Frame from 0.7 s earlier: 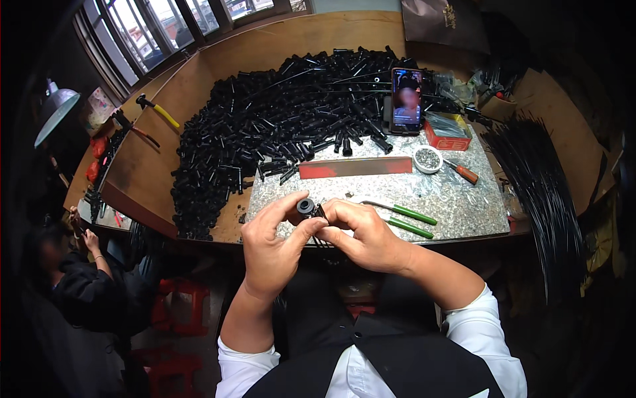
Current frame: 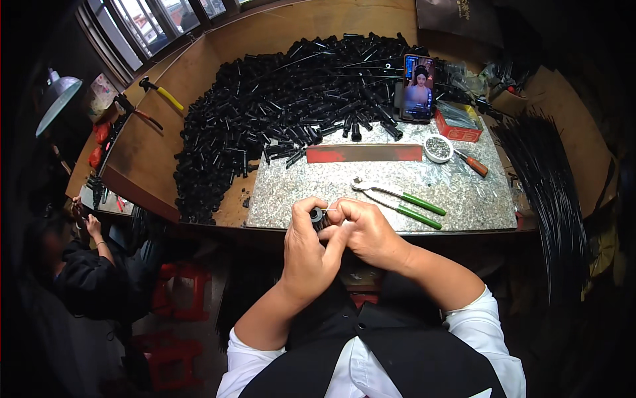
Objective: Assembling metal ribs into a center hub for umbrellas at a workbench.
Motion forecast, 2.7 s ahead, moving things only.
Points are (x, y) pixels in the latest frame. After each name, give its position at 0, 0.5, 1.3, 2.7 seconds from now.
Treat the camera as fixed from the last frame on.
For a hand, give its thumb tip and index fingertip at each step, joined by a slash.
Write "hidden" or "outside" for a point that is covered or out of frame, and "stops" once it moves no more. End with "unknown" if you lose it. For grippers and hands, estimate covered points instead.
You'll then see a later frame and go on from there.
black umbrella hub with ribs: (318, 217) (299, 225) (296, 231) (317, 239)
green-handled pliers: (396, 201) (396, 201) (390, 198) (373, 221)
left hand: (343, 224)/(332, 209) (310, 214)/(296, 207) (313, 222)/(308, 225) (356, 245)/(326, 221)
right hand: (326, 231)/(331, 225) (331, 250)/(335, 235) (402, 214)/(412, 205) (407, 213)/(407, 199)

